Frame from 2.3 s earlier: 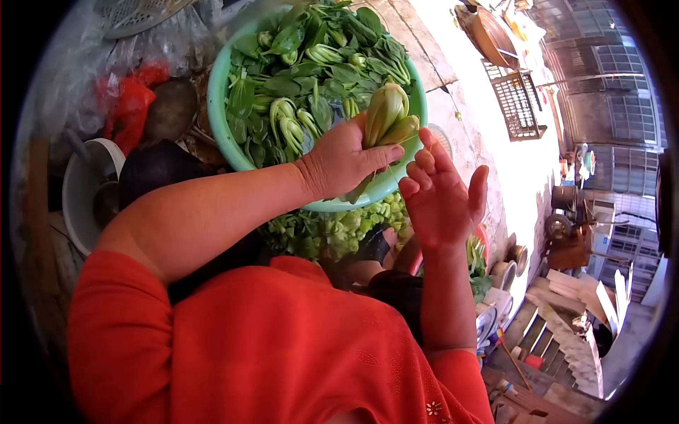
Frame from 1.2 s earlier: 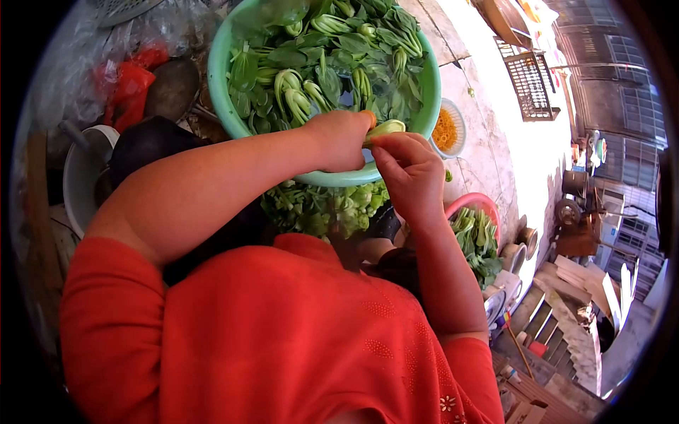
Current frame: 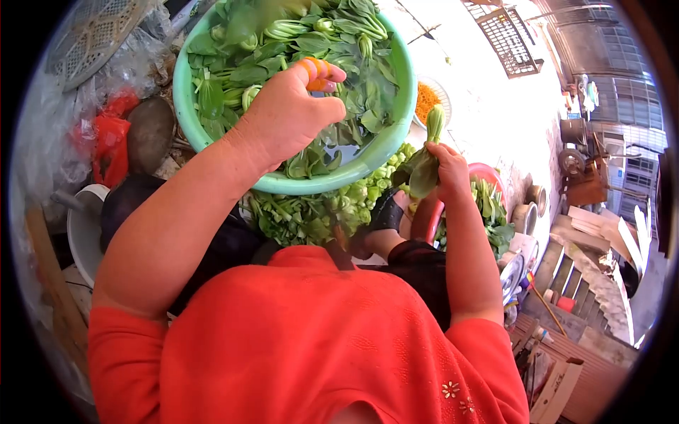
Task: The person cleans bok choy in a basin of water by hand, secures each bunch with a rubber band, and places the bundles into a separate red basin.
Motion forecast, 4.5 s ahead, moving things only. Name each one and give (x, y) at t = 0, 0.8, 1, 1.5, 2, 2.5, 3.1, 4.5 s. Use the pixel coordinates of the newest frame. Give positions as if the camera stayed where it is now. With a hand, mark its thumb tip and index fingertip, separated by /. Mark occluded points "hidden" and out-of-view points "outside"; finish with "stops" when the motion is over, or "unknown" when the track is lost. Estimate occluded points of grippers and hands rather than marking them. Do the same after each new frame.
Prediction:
small bok choy bunch: (430, 148) (429, 170) (433, 149) (351, 48) hidden hidden hidden hidden
long pale-stemmed bok choy bunch: hidden hidden hidden hidden hidden (317, 109) (323, 70) (304, 91)
left hand: (339, 109)/(339, 80) (325, 61)/(328, 48) (317, 48)/(319, 36) (340, 111)/(345, 101) (322, 147)/(330, 133) (307, 181)/(315, 163) (302, 80)/(281, 48) (300, 55)/(327, 68)
right hand: (431, 143)/(426, 144) (429, 168)/(432, 169) (433, 148)/(435, 149) (352, 40)/(345, 43) (300, 40)/(300, 43) (308, 108)/(319, 93) (316, 58)/(324, 50) (392, 114)/(395, 119)

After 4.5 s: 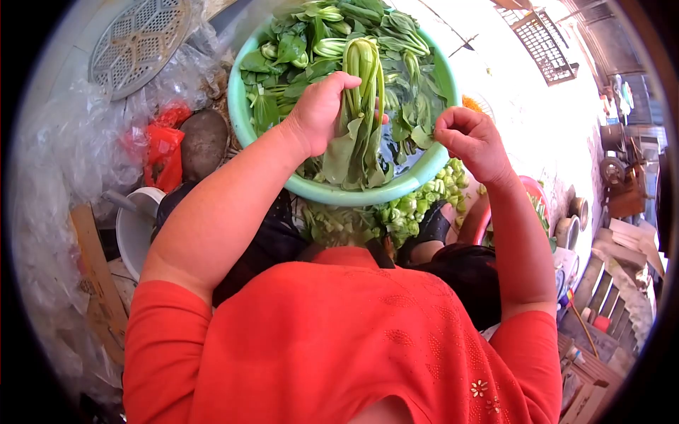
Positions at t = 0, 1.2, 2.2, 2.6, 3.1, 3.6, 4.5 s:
long pale-stemmed bok choy bunch: (359, 111) (396, 152) (390, 148) (398, 158) (393, 158) (406, 176) (401, 157)
left hand: (354, 78)/(378, 90) (405, 143)/(408, 146) (394, 128)/(410, 131) (417, 150)/(420, 149) (407, 153)/(414, 151) (425, 189)/(433, 175) (437, 157)/(425, 159)
right hand: (439, 133)/(441, 138) (429, 145)/(429, 134) (449, 141)/(451, 142) (448, 137)/(446, 139) (469, 131)/(467, 135) (444, 142)/(446, 123) (433, 118)/(436, 113)

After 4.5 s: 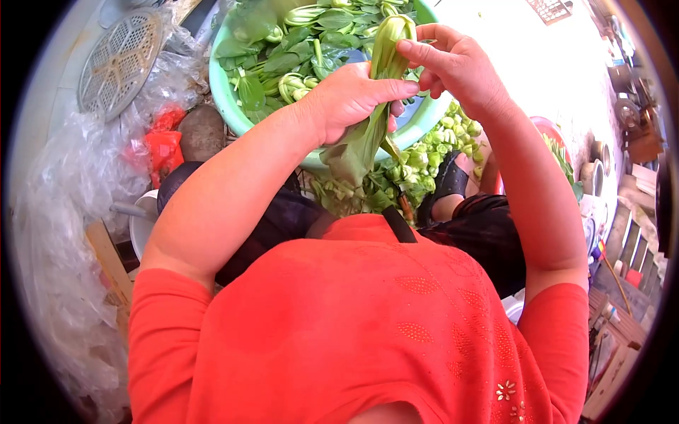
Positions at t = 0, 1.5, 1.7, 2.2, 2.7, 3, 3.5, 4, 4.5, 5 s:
long pale-stemmed bok choy bunch: (378, 95) (395, 97) (412, 112) (405, 118) (390, 122) (398, 129) (391, 109) (393, 108) (376, 97) (359, 80)
left hand: (416, 85)/(407, 93) (409, 69)/(421, 91) (436, 119)/(433, 116) (430, 133)/(424, 128) (414, 133)/(407, 134) (422, 142)/(414, 145) (404, 111)/(420, 120) (416, 115)/(425, 113) (393, 91)/(406, 76) (361, 80)/(404, 70)
right hand: (400, 43)/(411, 44) (470, 70)/(458, 60) (449, 56)/(451, 56) (449, 72)/(453, 77) (474, 113)/(474, 79) (463, 100)/(457, 86) (458, 135)/(478, 141) (436, 84)/(438, 94) (447, 83)/(448, 91) (458, 144)/(467, 141)

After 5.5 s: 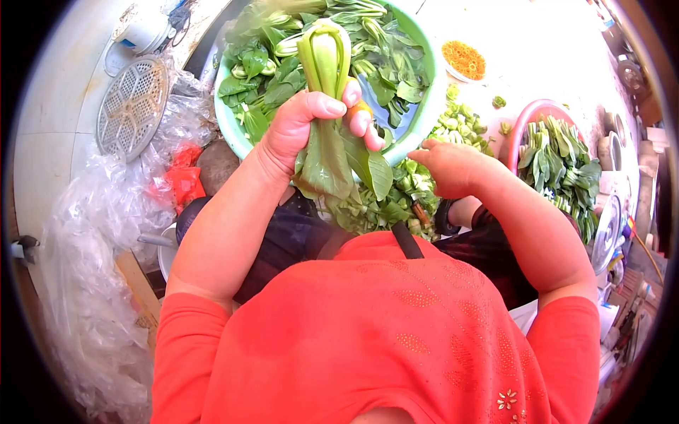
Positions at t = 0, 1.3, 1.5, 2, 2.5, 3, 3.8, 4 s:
long pale-stemmed bok choy bunch: (327, 106) (310, 97) (292, 89) (326, 102) (334, 112) (327, 107) (337, 115) (341, 115)
left hand: (334, 105)/(348, 101) (316, 87)/(339, 65) (289, 70)/(300, 54) (344, 103)/(349, 83) (356, 119)/(364, 100) (345, 105)/(350, 89) (357, 118)/(363, 100) (358, 126)/(367, 106)
right hand: (444, 181)/(425, 169) (420, 124)/(419, 124) (438, 153)/(442, 159) (435, 177)/(421, 161) (391, 123)/(394, 118) (467, 124)/(474, 121) (453, 133)/(451, 131) (428, 124)/(424, 121)

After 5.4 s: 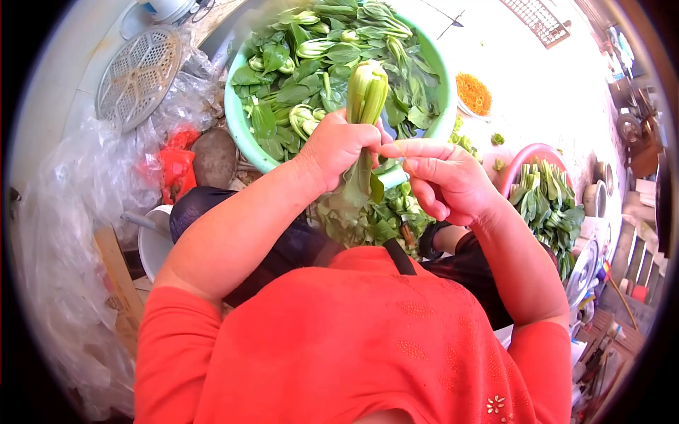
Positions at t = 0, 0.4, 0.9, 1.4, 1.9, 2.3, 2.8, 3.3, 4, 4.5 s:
long pale-stemmed bok choy bunch: (360, 129) (385, 173) (368, 135) (374, 123) (404, 129) (403, 161) (376, 188) (388, 139) (359, 114) hidden
left hand: (384, 140)/(384, 132) (406, 204)/(401, 195) (388, 136)/(378, 116) (395, 106)/(397, 111) (421, 158)/(404, 120) (401, 176)/(389, 151) (391, 179)/(377, 162) (398, 168)/(386, 125) (382, 197)/(396, 179) (355, 186)/(364, 181)
right hand: (411, 161)/(385, 154) (398, 188)/(405, 131) (389, 191)/(385, 178) (453, 138)/(446, 143) (500, 104)/(441, 109) (438, 141)/(434, 144) (396, 169)/(393, 162) (401, 157)/(400, 152) (358, 101)/(365, 111) (310, 47)/(315, 50)

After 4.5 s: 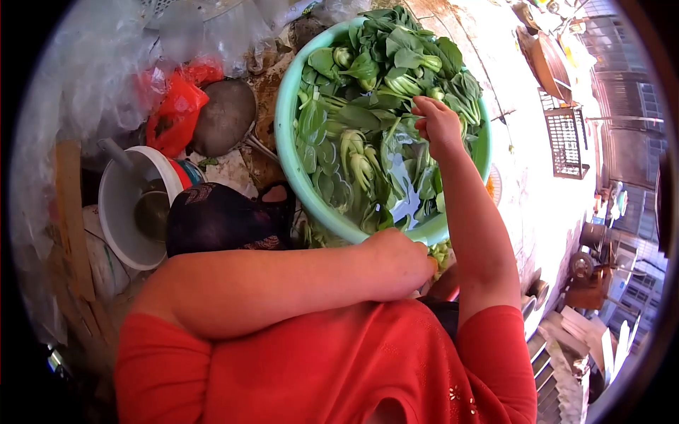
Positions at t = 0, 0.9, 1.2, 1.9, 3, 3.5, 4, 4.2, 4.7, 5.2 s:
single bok choy leaf: (401, 163) (413, 173) (425, 198) (420, 181) (407, 128) (442, 183) (418, 222) (408, 237) (414, 261) (415, 259)
dark-leaved bok choy bunch: hidden hidden hidden (446, 209) (418, 171) (488, 240) (485, 319) (486, 333) (498, 329) (503, 330)
left hand: (408, 278)/(411, 271) (391, 201)/(381, 195) (432, 200)/(424, 189) (435, 186)/(438, 179) (419, 136)/(418, 134) (440, 195)/(438, 172) (439, 234)/(434, 205) (452, 223)/(471, 172) (472, 250)/(473, 241) (472, 253)/(473, 236)
right hand: (419, 97)/(416, 99) (426, 177)/(429, 176) (437, 211)/(438, 214) (455, 257)/(455, 259) (404, 168)/(416, 155) (472, 168)/(476, 152) (479, 218)/(485, 199) (493, 224)/(489, 206) (481, 204)/(477, 202) (479, 238)/(481, 209)

